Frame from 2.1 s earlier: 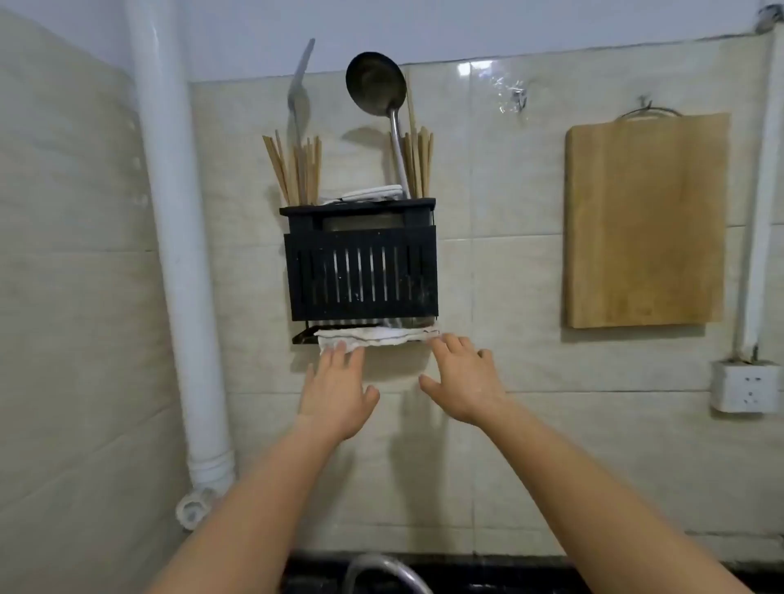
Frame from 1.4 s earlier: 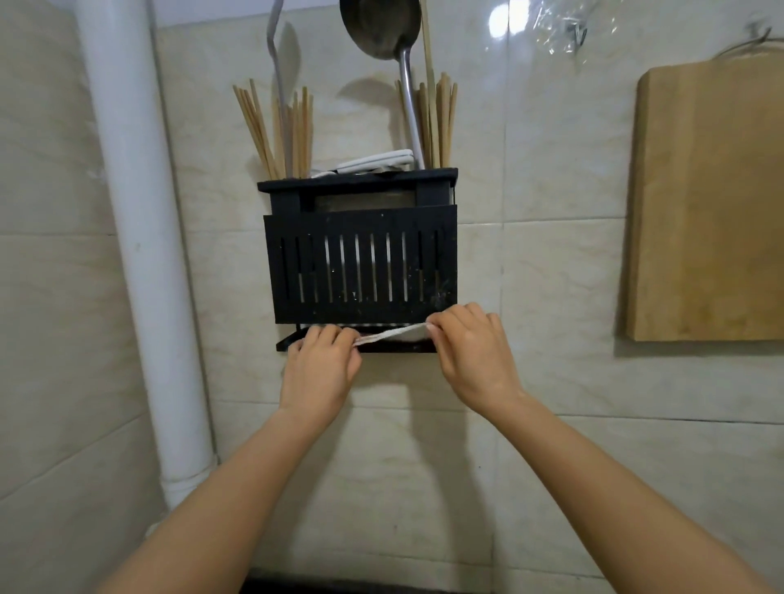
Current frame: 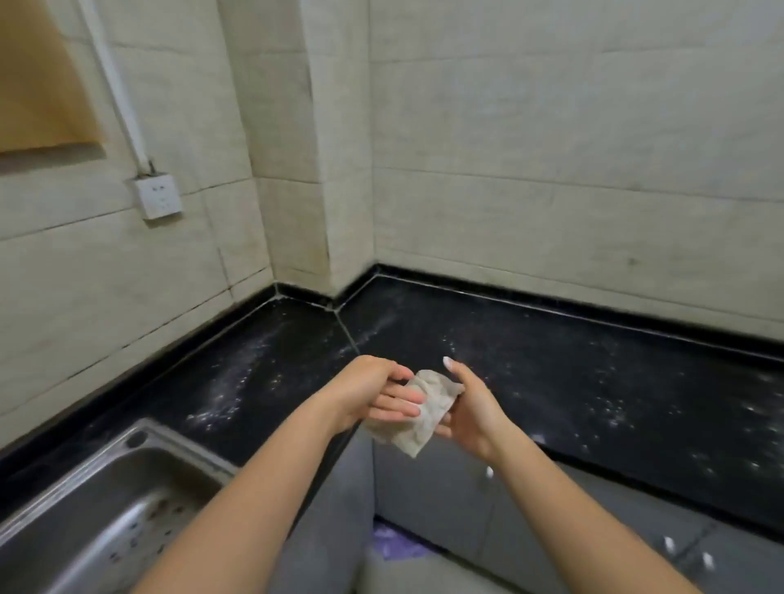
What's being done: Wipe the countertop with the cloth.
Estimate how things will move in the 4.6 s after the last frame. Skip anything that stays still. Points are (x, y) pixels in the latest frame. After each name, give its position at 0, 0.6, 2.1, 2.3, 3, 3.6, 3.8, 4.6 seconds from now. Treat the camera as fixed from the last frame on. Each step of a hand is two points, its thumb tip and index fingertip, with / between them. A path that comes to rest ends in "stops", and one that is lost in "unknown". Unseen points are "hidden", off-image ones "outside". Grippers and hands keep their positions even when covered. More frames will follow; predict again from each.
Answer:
off-white cleaning cloth: (416, 412) (768, 420) outside outside outside outside outside outside
left hand: (400, 374)/(411, 380) (731, 406)/(731, 412) outside (760, 395)/(744, 382) (732, 387)/(704, 368) stops
right hand: (438, 367)/(416, 382) outside/(772, 408) outside outside outside outside outside outside

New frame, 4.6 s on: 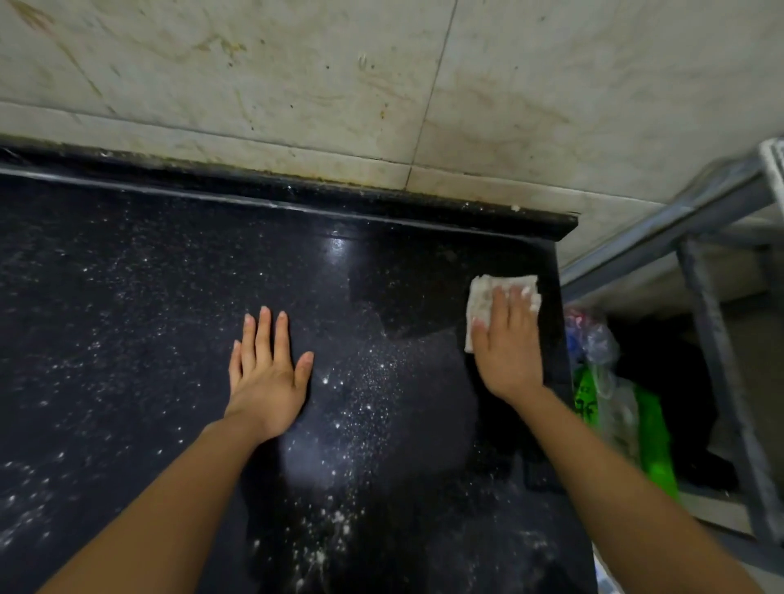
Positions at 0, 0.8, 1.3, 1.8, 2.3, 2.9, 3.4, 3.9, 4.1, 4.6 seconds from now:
off-white cleaning cloth: (502, 314) (467, 384) (538, 331) (554, 532) outside outside outside outside (550, 561) (469, 578)
left hand: (307, 349)/(279, 310) (306, 350)/(278, 310) (305, 351)/(277, 312) (265, 578)/(234, 516) outside/(220, 570) outside/(221, 567) outside/(224, 565) outside/(224, 564) outside/(221, 565) outside/(217, 572)
right hand: (482, 316)/(503, 294) (464, 405)/(452, 360) (521, 340)/(536, 305) (531, 558)/(550, 484) outside/(506, 579) outside outside/(571, 572) outside (519, 580)/(549, 503) outside/(464, 531)

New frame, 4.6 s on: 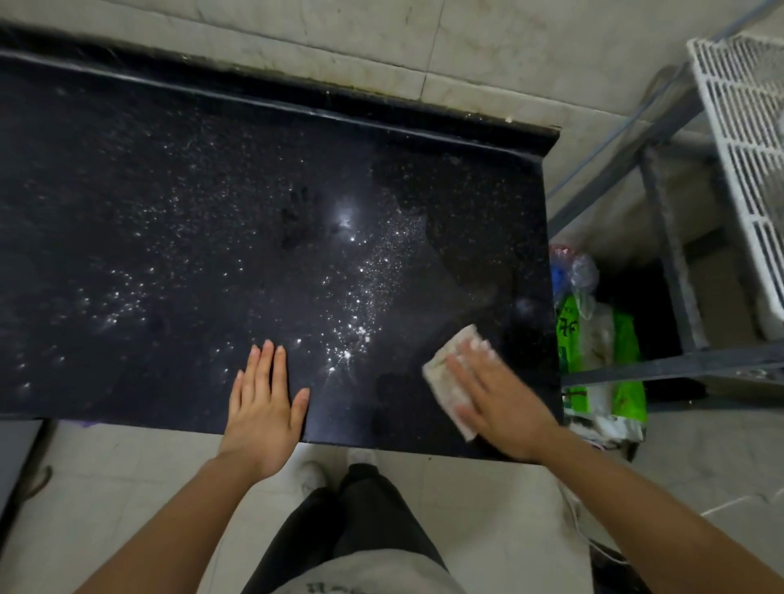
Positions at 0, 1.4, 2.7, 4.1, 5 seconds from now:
off-white cleaning cloth: (461, 378) (440, 289) (306, 388) (277, 352) (461, 212)
left hand: (301, 389)/(272, 346) (300, 382)/(275, 351) (222, 407)/(161, 375) (225, 403)/(163, 374) (303, 313)/(228, 287)
right hand: (459, 391)/(458, 351) (434, 306)/(436, 280) (304, 408)/(300, 362) (278, 370)/(277, 322) (440, 224)/(458, 196)

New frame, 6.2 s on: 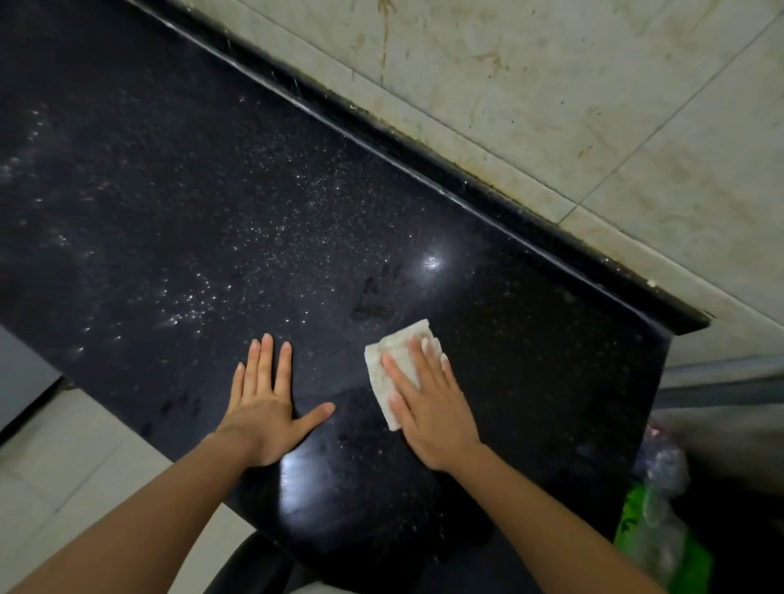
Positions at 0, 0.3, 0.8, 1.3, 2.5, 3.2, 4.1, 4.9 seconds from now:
off-white cleaning cloth: (404, 369) (503, 296) (422, 339) (477, 248) (432, 335) (420, 355) (314, 446) (344, 404)
left hand: (336, 405)/(286, 339) (335, 403)/(285, 338) (331, 401)/(281, 338) (330, 401)/(281, 338) (243, 388)/(215, 341) (168, 409)/(127, 367) (175, 412)/(133, 368) (115, 366)/(72, 323)
right hand: (395, 388)/(389, 349) (485, 302)/(498, 275) (420, 361)/(412, 325) (450, 244)/(481, 232) (406, 339)/(432, 306) (392, 357)/(416, 326) (283, 439)/(325, 406) (316, 394)/(352, 369)

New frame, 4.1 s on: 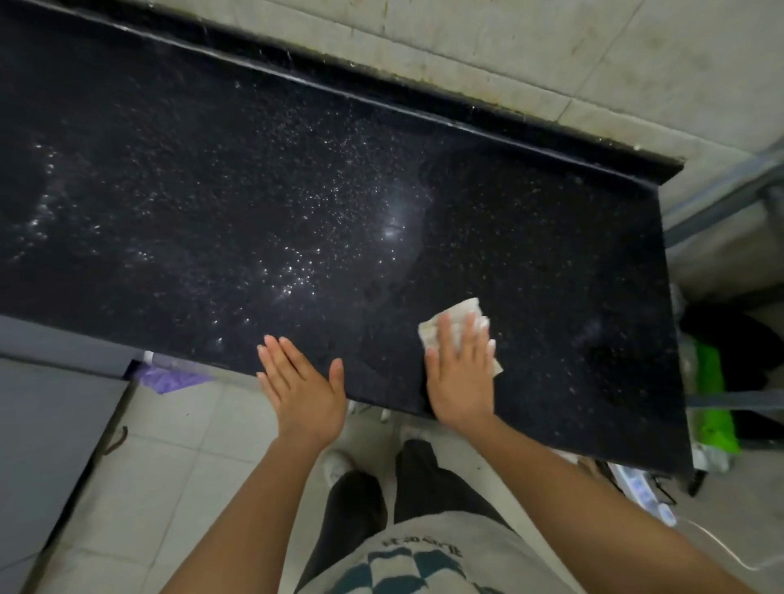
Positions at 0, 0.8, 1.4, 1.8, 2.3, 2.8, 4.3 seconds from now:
off-white cleaning cloth: (458, 339) (461, 305) (377, 296) (340, 286) (446, 218) (342, 264) (363, 211)
left hand: (334, 357)/(277, 337) (262, 340)/(202, 319) (262, 339)/(202, 317) (260, 335)/(201, 315) (258, 332)/(202, 313) (259, 330)/(202, 311) (276, 176)/(257, 152)
right hand: (433, 343)/(450, 310) (437, 305)/(454, 279) (375, 316)/(374, 281) (324, 304)/(330, 272) (429, 227)/(441, 204) (344, 287)/(326, 259) (356, 232)/(351, 202)

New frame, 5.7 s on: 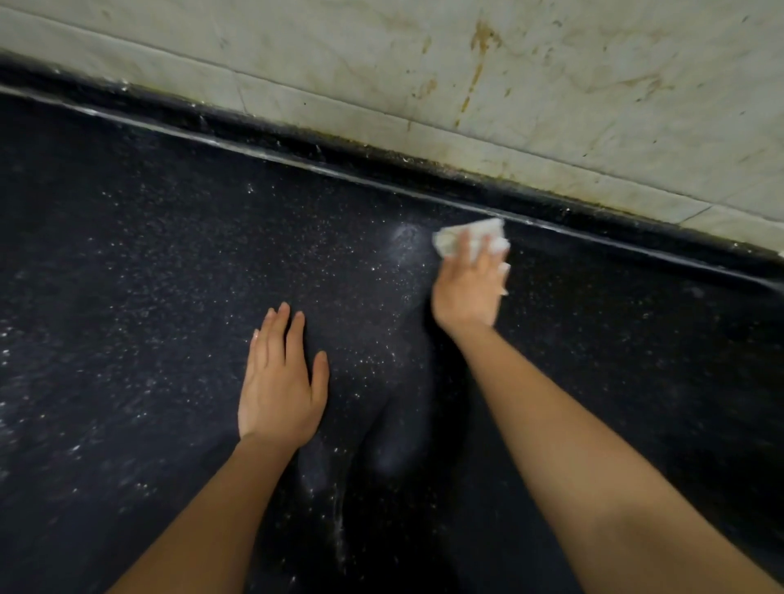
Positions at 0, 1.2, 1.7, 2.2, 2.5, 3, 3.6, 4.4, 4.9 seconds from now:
off-white cleaning cloth: (473, 249) (502, 244) (409, 214) (427, 224) (365, 223) (386, 216) (381, 313) (383, 460) (383, 279)
right hand: (455, 257)/(478, 229) (496, 261)/(502, 232) (383, 218)/(413, 197) (411, 234)/(428, 208) (364, 242)/(361, 211) (374, 229)/(379, 200) (386, 335)/(371, 303) (396, 486)/(363, 459) (382, 304)/(377, 267)

